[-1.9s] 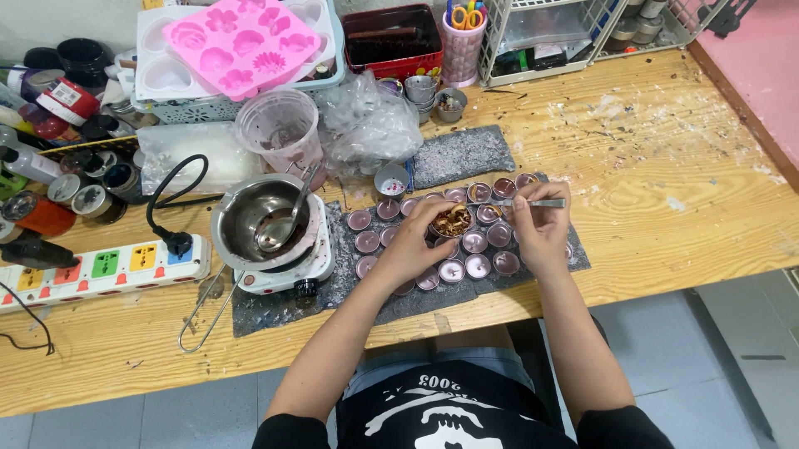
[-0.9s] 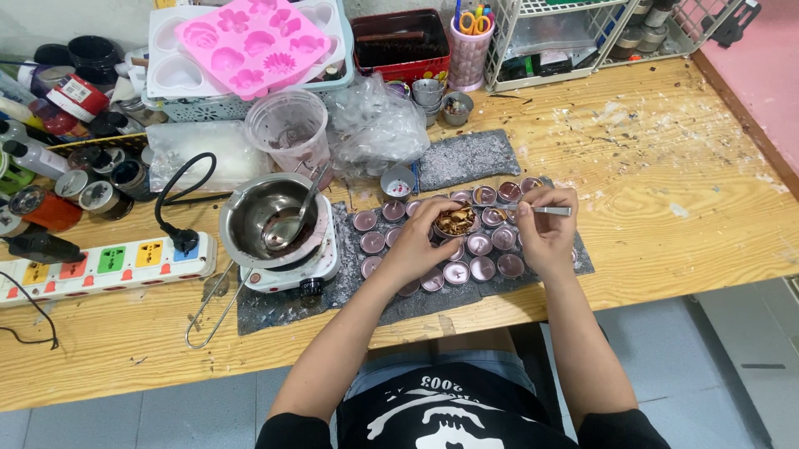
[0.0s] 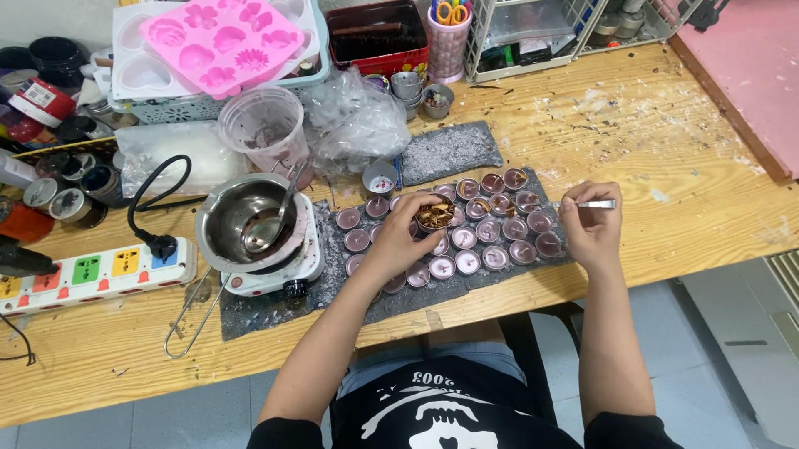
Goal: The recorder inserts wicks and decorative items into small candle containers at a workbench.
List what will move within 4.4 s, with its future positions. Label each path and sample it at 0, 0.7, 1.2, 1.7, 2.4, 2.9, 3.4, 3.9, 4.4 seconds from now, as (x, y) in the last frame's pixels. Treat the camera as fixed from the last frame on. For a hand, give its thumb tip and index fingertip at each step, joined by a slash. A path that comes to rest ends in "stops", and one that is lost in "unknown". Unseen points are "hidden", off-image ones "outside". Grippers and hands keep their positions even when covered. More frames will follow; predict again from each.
metal tweezers: (579, 205) (567, 210) (562, 219) (568, 218) (567, 214) (573, 209) (565, 212) (542, 216) (534, 217)
right hand: (565, 201)/(585, 196) (556, 212)/(571, 204) (548, 222)/(561, 214) (555, 218)/(569, 211) (558, 211)/(572, 204) (563, 207)/(579, 201) (553, 209)/(569, 204) (529, 218)/(541, 212) (523, 219)/(534, 212)

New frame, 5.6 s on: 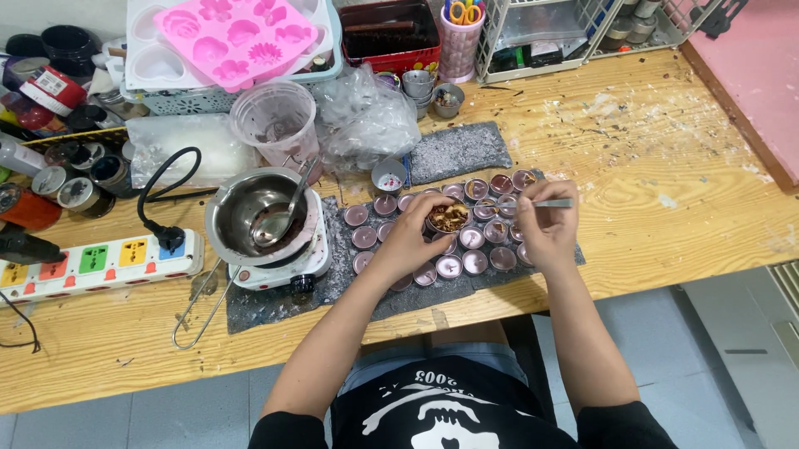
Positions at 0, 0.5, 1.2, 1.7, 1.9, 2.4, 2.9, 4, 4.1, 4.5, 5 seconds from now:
metal tweezers: (533, 205) (537, 248) (537, 247) (535, 243) (535, 241) (583, 221) (572, 228) (509, 213) (521, 208) (541, 204) (533, 203)
right hand: (521, 200)/(541, 196) (522, 241)/(537, 239) (521, 241)/(538, 237) (517, 240)/(534, 235) (519, 240)/(534, 233) (569, 214)/(585, 212) (553, 225)/(568, 221) (504, 217)/(519, 209) (513, 207)/(529, 199) (530, 208)/(544, 199) (523, 203)/(534, 196)

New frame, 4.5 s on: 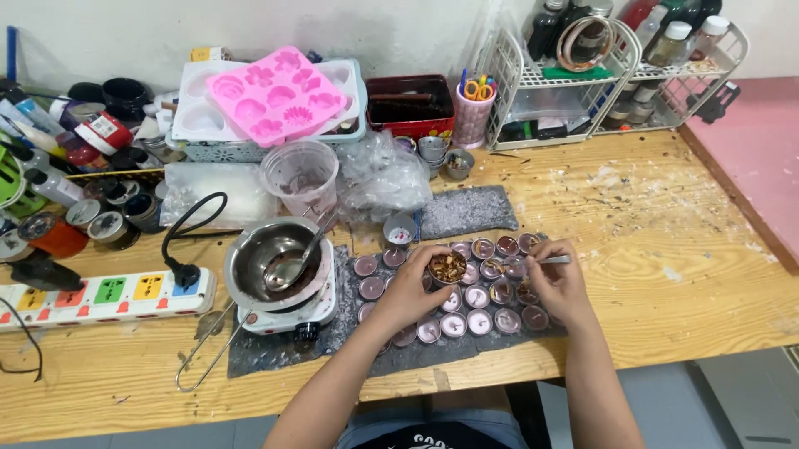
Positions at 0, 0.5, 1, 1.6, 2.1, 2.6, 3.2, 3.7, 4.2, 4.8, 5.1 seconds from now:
metal tweezers: (539, 261) (531, 260) (528, 258) (492, 274) (483, 269) (524, 247) (528, 232) (526, 233) (525, 233) (537, 226) (505, 253)
right hand: (528, 264)/(542, 256) (522, 259)/(532, 252) (517, 260)/(527, 251) (482, 279)/(492, 269) (472, 276)/(480, 268) (508, 247)/(525, 240) (518, 235)/(528, 229) (513, 235)/(523, 229) (513, 236)/(524, 230) (534, 225)/(534, 220) (500, 256)/(503, 250)

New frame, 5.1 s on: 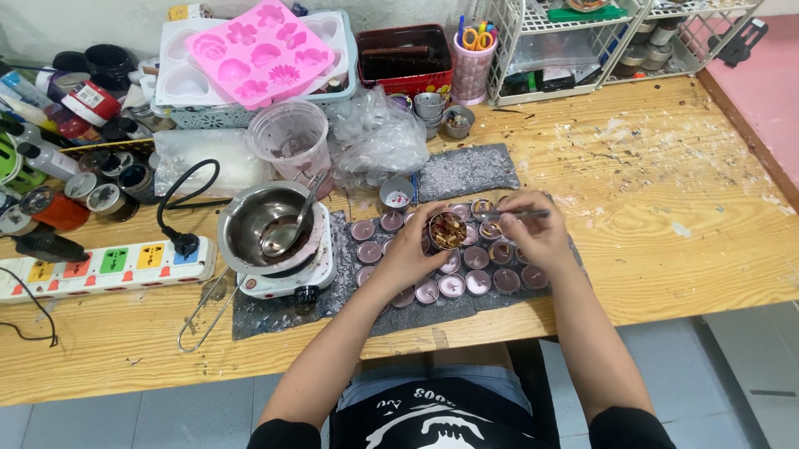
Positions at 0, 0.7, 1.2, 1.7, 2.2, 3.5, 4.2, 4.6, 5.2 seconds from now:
small cup of dried petals: (447, 231) (448, 232) (447, 227) (431, 212) (436, 215) (438, 216) (446, 223) (446, 224) (430, 212)
metal tweezers: (509, 213) (486, 228) (538, 205) (536, 226) (512, 222) (511, 219) (484, 238) (489, 218) (536, 248)
left hand: (450, 254)/(443, 204) (453, 256)/(445, 205) (454, 251)/(441, 201) (442, 233)/(423, 187) (444, 237)/(426, 190) (448, 240)/(429, 192) (447, 247)/(437, 195) (451, 246)/(439, 195) (439, 232)/(421, 187)
right hand: (504, 217)/(507, 210) (480, 233)/(490, 223) (524, 203)/(539, 198) (527, 228)/(540, 221) (500, 225)/(510, 218) (501, 228)/(510, 218) (472, 243)/(479, 233) (483, 224)/(495, 215) (523, 250)/(536, 243)

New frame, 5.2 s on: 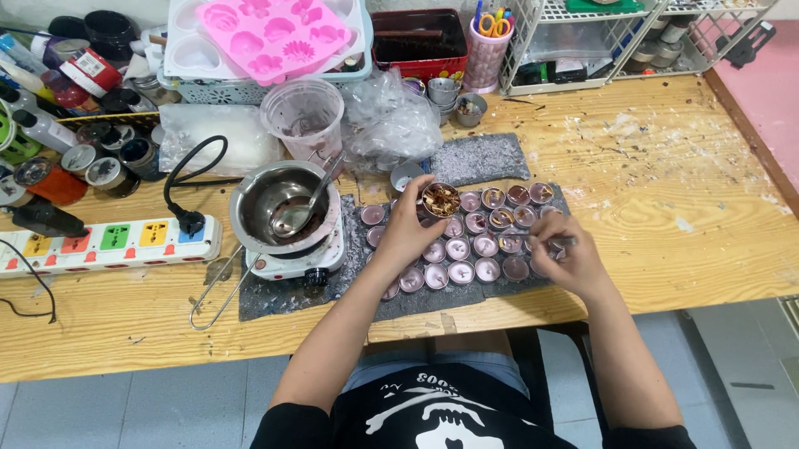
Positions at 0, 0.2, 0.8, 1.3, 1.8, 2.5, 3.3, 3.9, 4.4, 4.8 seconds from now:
small cup of dried petals: (439, 201) (441, 202) (442, 203) (441, 202) (442, 202) (442, 202) (459, 220) (465, 227) stops
metal tweezers: (544, 241) (527, 248) (528, 248) (531, 246) (529, 245) (529, 244) (548, 236) (532, 229) (524, 218) (548, 215)
left hand: (448, 222)/(431, 176) (449, 226)/(434, 178) (447, 226)/(433, 178) (447, 227)/(433, 179) (449, 227)/(434, 177) (449, 226)/(435, 177) (460, 246)/(458, 194) (466, 250)/(469, 216) (466, 250)/(466, 211) (466, 249)/(467, 209)
right hand: (531, 243)/(545, 236) (521, 256)/(532, 246) (524, 258)/(532, 247) (526, 255)/(533, 248) (524, 256)/(533, 245) (523, 256)/(532, 246) (539, 239)/(558, 232) (522, 232)/(538, 224) (516, 219)/(532, 211) (537, 214)/(558, 209)

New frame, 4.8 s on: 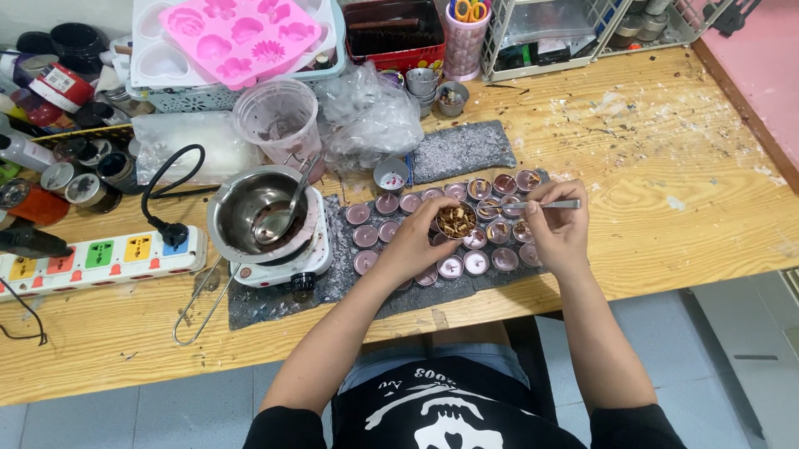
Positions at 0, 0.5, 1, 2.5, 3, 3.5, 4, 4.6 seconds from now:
metal tweezers: (539, 205) (509, 222) (566, 212) (561, 238) (509, 215) (520, 224) (508, 232) (571, 233)
right hand: (528, 204)/(548, 198) (503, 226)/(518, 216) (553, 210)/(576, 205) (546, 243)/(562, 234) (506, 219)/(522, 211) (516, 226)/(533, 218) (502, 238)/(513, 231) (556, 232)/(577, 229)

